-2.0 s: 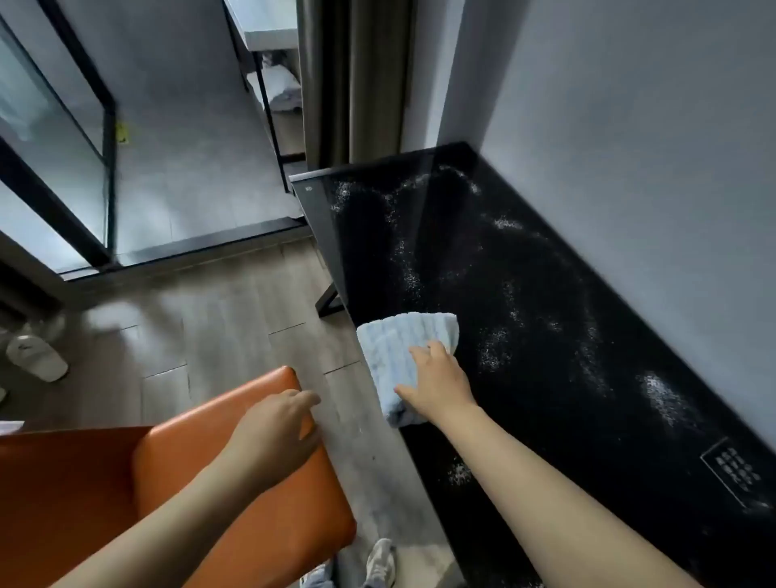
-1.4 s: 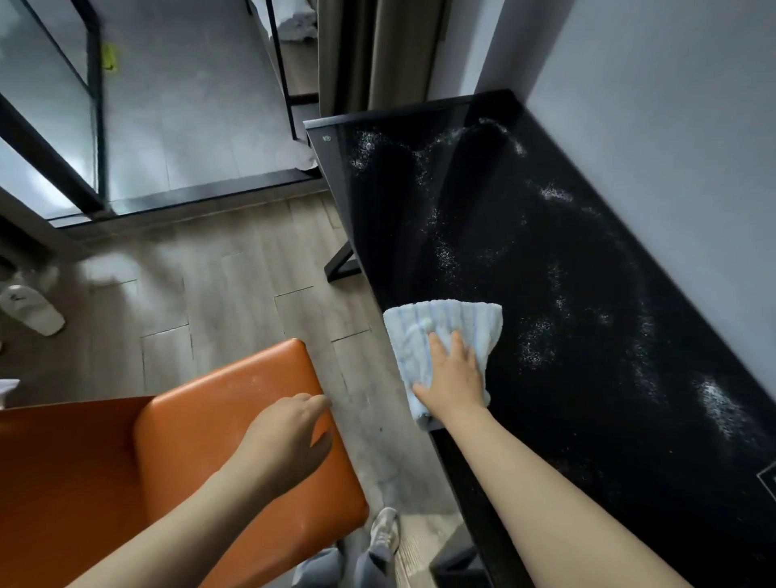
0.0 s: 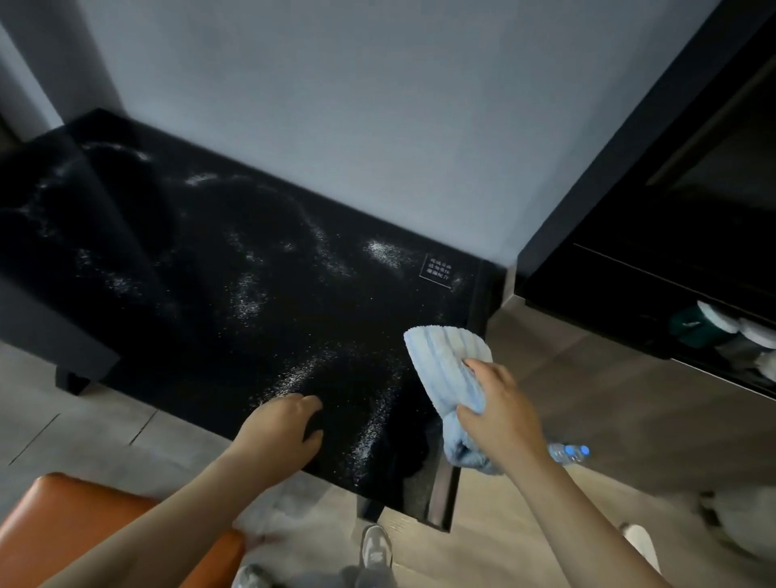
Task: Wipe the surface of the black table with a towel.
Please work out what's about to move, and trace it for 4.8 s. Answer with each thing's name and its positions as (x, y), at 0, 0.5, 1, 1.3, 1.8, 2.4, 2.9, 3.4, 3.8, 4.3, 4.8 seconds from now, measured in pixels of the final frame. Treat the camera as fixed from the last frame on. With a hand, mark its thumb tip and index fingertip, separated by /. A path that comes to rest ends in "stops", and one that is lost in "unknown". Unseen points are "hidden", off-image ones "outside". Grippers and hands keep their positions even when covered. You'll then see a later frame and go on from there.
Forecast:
light blue towel: (456, 390) (510, 346) (477, 291) (479, 271) (480, 276) (480, 285) (477, 297) (473, 314) (469, 326) (463, 353) (458, 373)
left hand: (328, 421)/(331, 393) (419, 387)/(414, 367) (406, 327)/(403, 316) (408, 311)/(402, 291) (407, 332)/(399, 291) (406, 334)/(400, 292) (406, 335)/(400, 293) (406, 335)/(399, 293) (411, 347)/(402, 307) (400, 407)/(371, 362) (393, 443)/(363, 378)
right hand: (460, 405)/(464, 360) (514, 353)/(513, 321) (485, 295)/(485, 272) (486, 271)/(490, 248) (477, 277)/(483, 246) (486, 262)/(489, 258) (478, 284)/(478, 274) (472, 303)/(477, 286) (468, 317)/(472, 300) (463, 347)/(467, 325) (457, 368)/(462, 344)

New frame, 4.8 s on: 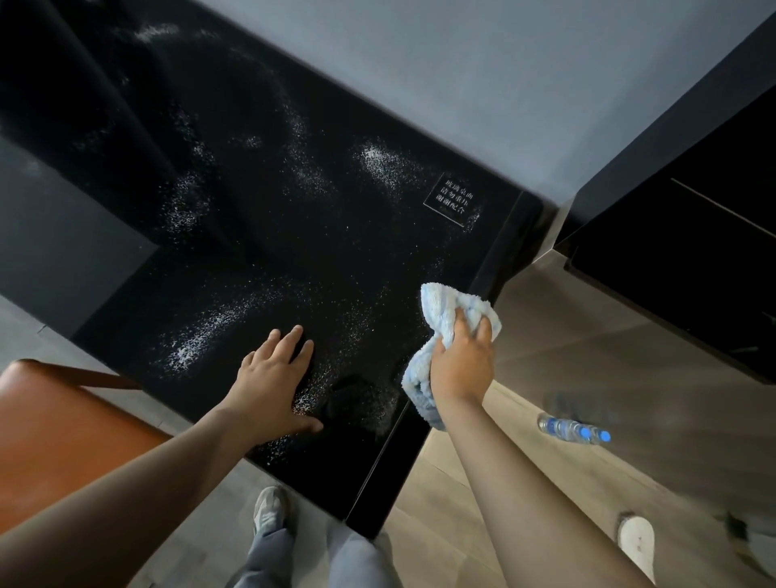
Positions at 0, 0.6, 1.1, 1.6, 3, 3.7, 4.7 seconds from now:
light blue towel: (444, 346) (403, 418) (376, 470) (346, 519) (377, 511) (488, 321) (503, 212)
left hand: (327, 425)/(311, 333) (268, 479)/(276, 374) (247, 486)/(265, 382) (240, 489)/(263, 385) (252, 446)/(269, 373) (361, 319)/(355, 277) (370, 275)/(367, 220)
right hand: (444, 340)/(460, 308) (405, 412)/(424, 373) (372, 465)/(396, 425) (344, 513)/(373, 472) (398, 492)/(414, 450) (504, 297)/(506, 269) (509, 171)/(522, 173)

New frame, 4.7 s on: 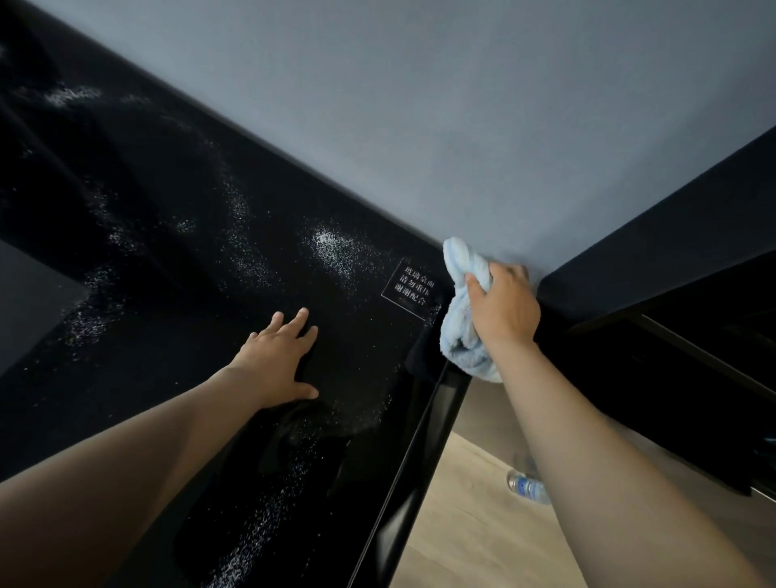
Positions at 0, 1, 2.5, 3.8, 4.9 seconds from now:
light blue towel: (467, 313) (462, 307) (427, 389) (372, 496) (349, 549)
left hand: (319, 390)/(317, 320) (319, 408)/(318, 321) (312, 409)/(317, 323) (219, 544)/(255, 409) (214, 545)/(257, 410)
right hand: (472, 272)/(486, 271) (450, 280)/(454, 276) (413, 371)/(410, 345) (355, 477)/(360, 439) (321, 533)/(330, 487)

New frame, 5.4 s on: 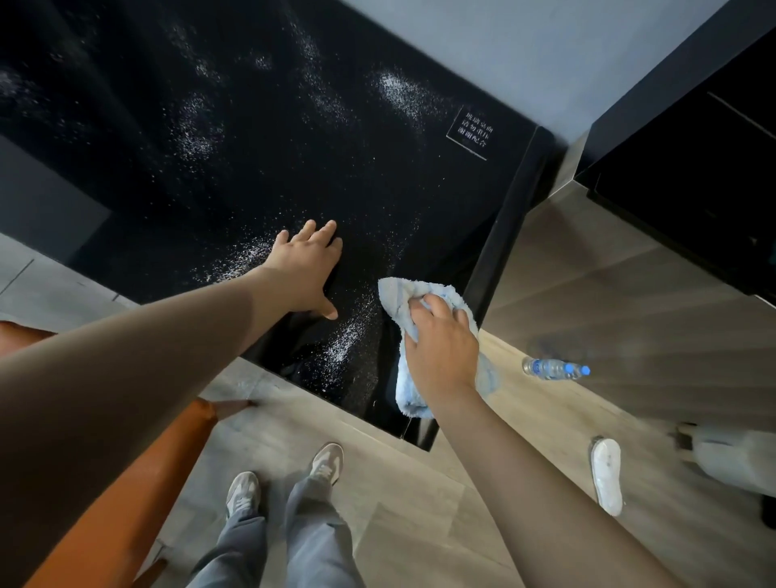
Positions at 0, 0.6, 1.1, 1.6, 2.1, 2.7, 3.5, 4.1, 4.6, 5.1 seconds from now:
light blue towel: (429, 342) (412, 375) (395, 414) (367, 465) (358, 517) (396, 478) (512, 209) (502, 151) (494, 130) (484, 124)
left hand: (335, 318)/(342, 233) (305, 383)/(299, 297) (303, 379)/(301, 297) (302, 378)/(301, 297) (303, 377)/(302, 298) (281, 375)/(282, 314) (373, 223)/(360, 188) (369, 205)/(367, 134) stops
right hand: (406, 331)/(412, 299) (390, 368)/(398, 334) (368, 401)/(383, 365) (343, 447)/(359, 406) (339, 488)/(349, 451) (389, 444)/(404, 404) (511, 172)/(519, 148) (505, 116)/(511, 106) (496, 97)/(500, 88) (471, 98)/(468, 90)

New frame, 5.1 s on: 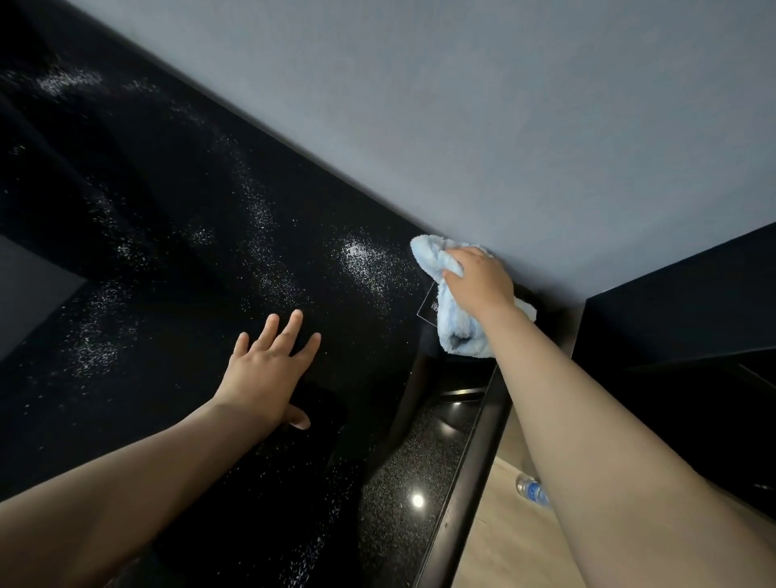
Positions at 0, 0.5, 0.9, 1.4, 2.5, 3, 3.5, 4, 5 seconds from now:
light blue towel: (462, 298) (455, 330) (440, 367) (430, 399) (390, 491) (376, 542) outside outside outside
left hand: (310, 421)/(319, 327) (312, 422)/(319, 326) (311, 423)/(319, 327) (310, 422)/(319, 325) (234, 551)/(249, 448) outside/(203, 479) outside/(205, 478) outside/(204, 478) outside/(204, 484)
right hand: (447, 271)/(445, 257) (436, 308)/(430, 291) (417, 345)/(411, 321) (404, 381)/(400, 350) (358, 478)/(358, 433) (339, 527)/(334, 482) (314, 586)/(314, 533) outside outside

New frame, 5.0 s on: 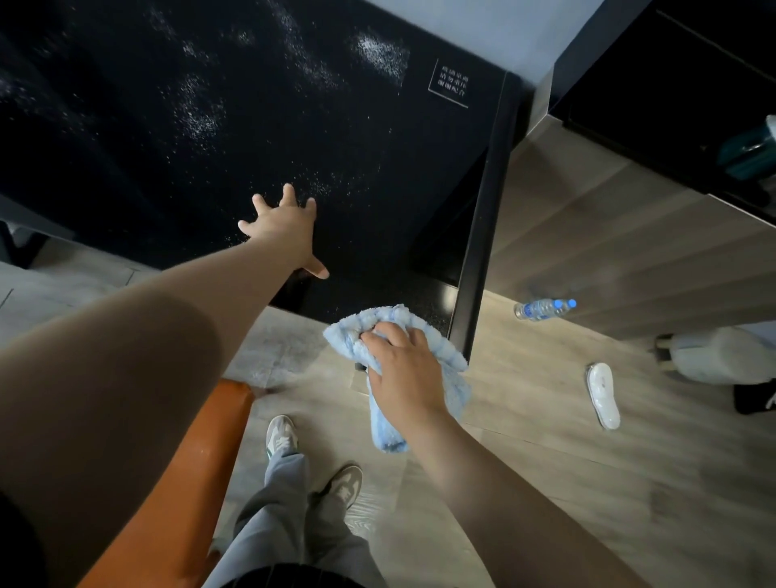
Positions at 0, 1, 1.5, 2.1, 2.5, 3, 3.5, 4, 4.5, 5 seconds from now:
light blue towel: (399, 370) (440, 275) (456, 170) (447, 122) (438, 83) (436, 52) (434, 59) (434, 72) (427, 97) (419, 132)
left hand: (327, 278)/(311, 197) (317, 237)/(298, 190) (333, 174)/(304, 139) (344, 163)/(303, 85) (340, 178)/(297, 91) stops
right hand: (370, 364)/(365, 336) (436, 239)/(432, 219) (445, 141)/(441, 122) (436, 95)/(438, 80) (426, 55)/(430, 41) (422, 22)/(426, 11) (414, 34)/(417, 27) (410, 56)/(410, 44) (401, 82)/(400, 64) (395, 119)/(392, 99)

